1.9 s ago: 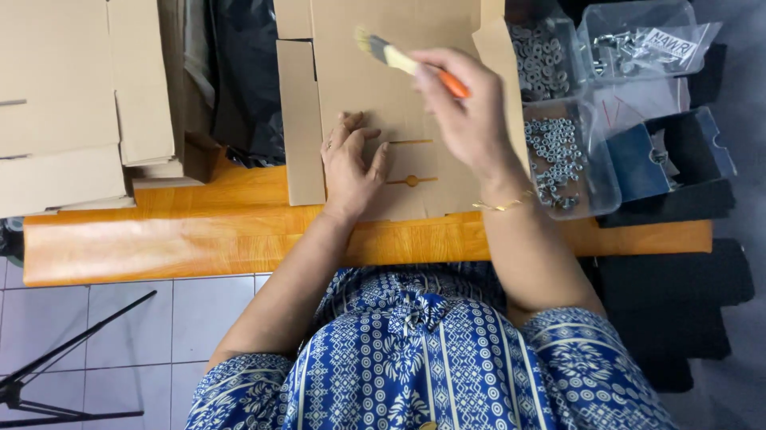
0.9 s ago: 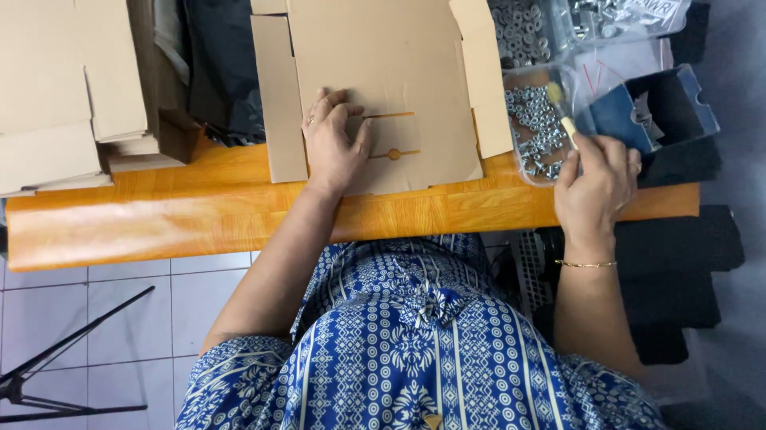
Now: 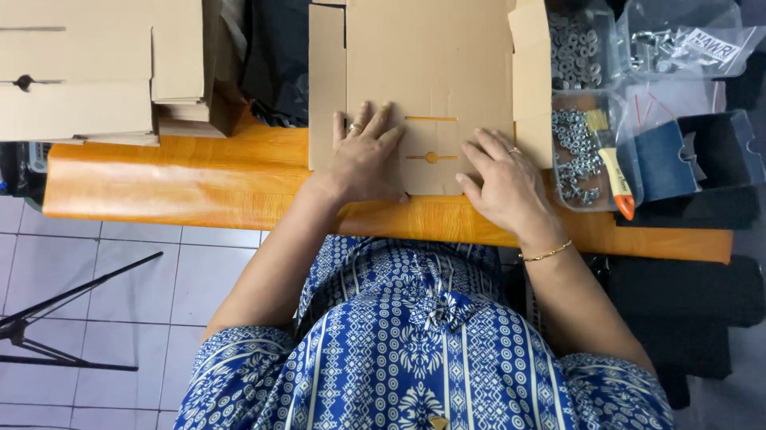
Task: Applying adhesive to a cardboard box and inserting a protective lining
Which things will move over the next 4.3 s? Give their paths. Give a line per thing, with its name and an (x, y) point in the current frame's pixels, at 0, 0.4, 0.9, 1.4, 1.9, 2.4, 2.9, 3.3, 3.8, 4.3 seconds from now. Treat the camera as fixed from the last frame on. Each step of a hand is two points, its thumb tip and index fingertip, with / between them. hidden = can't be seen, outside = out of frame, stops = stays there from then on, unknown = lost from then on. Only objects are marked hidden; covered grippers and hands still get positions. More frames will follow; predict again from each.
folding cardboard box: (431, 86) (425, 74) (416, 57) (415, 66) (423, 69) (416, 64) (420, 63) stops
left hand: (401, 206)/(402, 130) (407, 167)/(386, 172) (292, 93)/(284, 79) (310, 88)/(303, 51) (346, 115)/(352, 102) (318, 82)/(321, 66) (349, 114)/(342, 110) (360, 116)/(329, 115) (352, 131)/(335, 121) (340, 129)/(321, 125)
right hand: (460, 177)/(463, 145) (436, 187)/(453, 151) (482, 125)/(515, 146) (470, 158)/(470, 154) (474, 155)/(468, 154) (462, 122)/(477, 133) (459, 101)/(477, 110) (465, 88)/(485, 50) (532, 157)/(557, 126) (528, 183)/(524, 157)

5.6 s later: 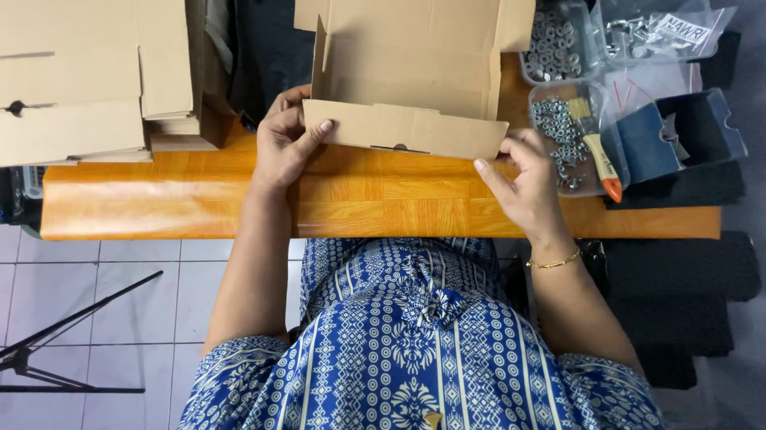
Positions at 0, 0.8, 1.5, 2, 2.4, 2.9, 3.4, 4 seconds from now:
folding cardboard box: (409, 72) (413, 75) (413, 71) (415, 67) (412, 74) (404, 64) (405, 58) (404, 57)
left hand: (331, 124)/(318, 133) (338, 112)/(327, 113) (396, 154)/(390, 144) (397, 146)/(387, 138) (366, 147)/(362, 134) (363, 147)/(361, 148) (404, 143)/(397, 143) (364, 146)/(356, 147)
right hand: (484, 162)/(487, 150) (469, 141)/(503, 137) (432, 156)/(446, 148) (438, 160)/(449, 149) (441, 160)/(452, 153) (440, 148)/(451, 143) (421, 150)/(427, 148) (441, 149)/(460, 142)

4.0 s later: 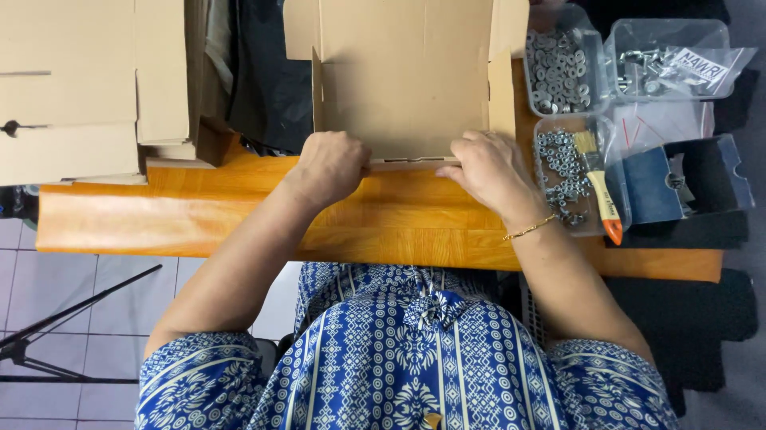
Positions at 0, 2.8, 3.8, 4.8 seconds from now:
orange-tipped paintbrush: (598, 186) (598, 186) (598, 186) (660, 192)
folding cardboard box: (410, 81) (408, 102) stops
black foam pad with patterned backing: hidden (484, 57) (447, 188) (437, 184)
left hand: (365, 167)/(358, 168) (372, 65)/(386, 46) (394, 211)/(399, 198) (387, 178)/(379, 156)

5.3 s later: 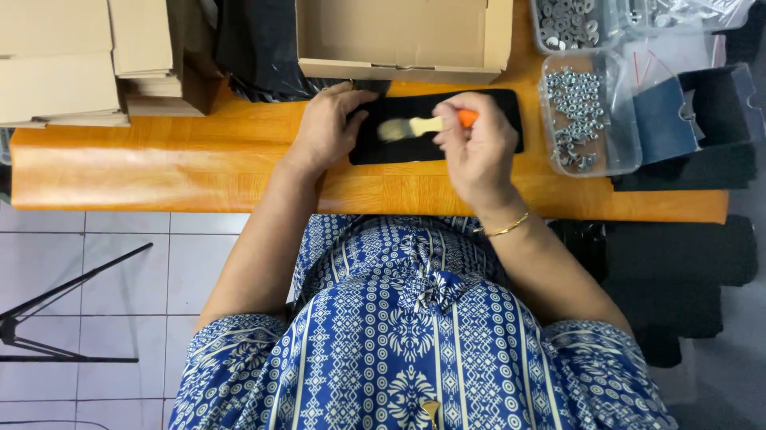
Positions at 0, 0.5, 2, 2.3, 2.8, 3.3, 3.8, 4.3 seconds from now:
orange-tipped paintbrush: (429, 124) (411, 120) (563, 145) (410, 143) (414, 131) (531, 121) (541, 140) (408, 140)
black foam pad with patterned backing: (433, 129) (430, 137) (431, 135) (426, 132) (416, 147) (431, 137) (430, 133) (425, 125)
left hand: (368, 112)/(377, 98) (363, 115)/(377, 101) (361, 113)/(377, 100) (365, 111)/(375, 100) (363, 112)/(374, 97) (355, 106)/(373, 89) stops
right hand: (448, 105)/(451, 104) (432, 104)/(434, 100) (581, 104)/(588, 116) (423, 126)/(426, 130) (433, 119)/(433, 121) (537, 101)/(538, 110) (539, 106)/(547, 109) (416, 134)/(422, 134)

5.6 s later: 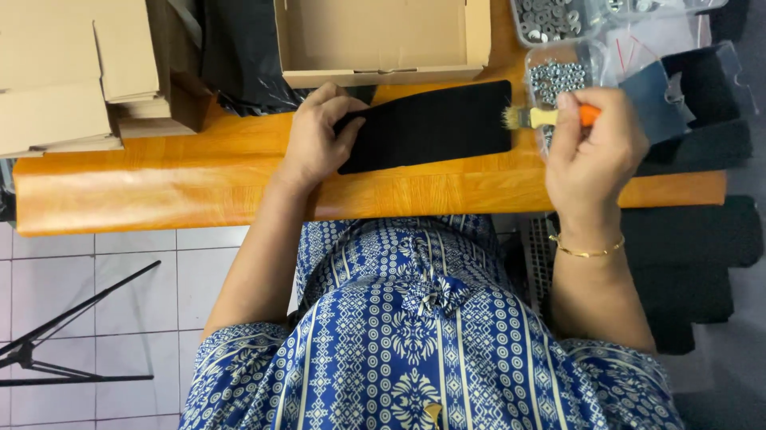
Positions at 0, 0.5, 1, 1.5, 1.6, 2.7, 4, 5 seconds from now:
orange-tipped paintbrush: (551, 117) (536, 111) (518, 105) (446, 104) (528, 92) (544, 106) hidden hidden
black foam pad with patterned backing: (425, 127) (431, 113) (430, 120) (426, 125) (429, 121) (439, 126) (379, 28) (389, 45)
left hand: (361, 116)/(365, 106) (382, 145)/(390, 139) (373, 159)/(386, 147) (369, 157)/(383, 145) (367, 158)/(383, 147) (351, 103)/(369, 99) (300, 16)/(303, 3) (329, 55)/(337, 46)
right hand: (567, 91)/(573, 96) (563, 108)/(562, 108) (537, 87)/(548, 89) (469, 87)/(477, 88) (541, 72)/(549, 80) (575, 130)/(577, 130) (456, 10)/outside (473, 33)/(455, 23)

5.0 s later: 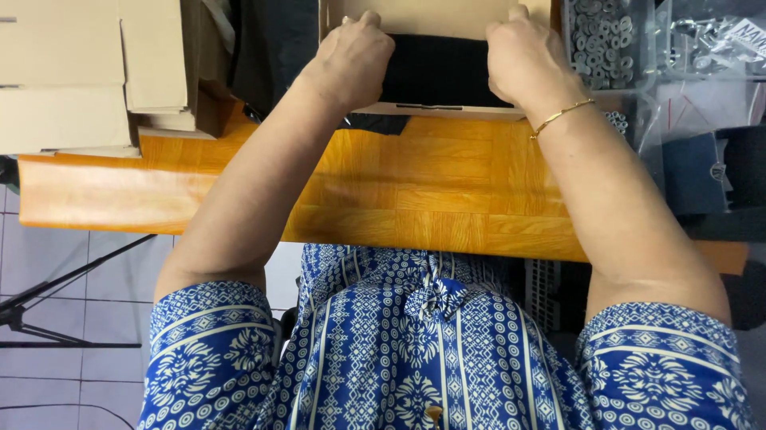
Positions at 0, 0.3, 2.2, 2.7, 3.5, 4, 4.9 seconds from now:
small metal bolt: hidden hidden hidden hidden hidden (482, 50) (471, 24)
left hand: (371, 71)/(379, 61) (359, 78)/(375, 48) (479, 23)/(475, 32) (481, 38)/(479, 31) (474, 35)/(473, 42) (479, 56)/(490, 57) (461, 32)/(466, 34)
right hand: (520, 69)/(502, 53) (492, 92)/(498, 62) (682, 23)/(699, 9) (674, 45)/(678, 41) (550, 31)/(567, 23) (482, 50)/(485, 49) (577, 54)/(591, 36)

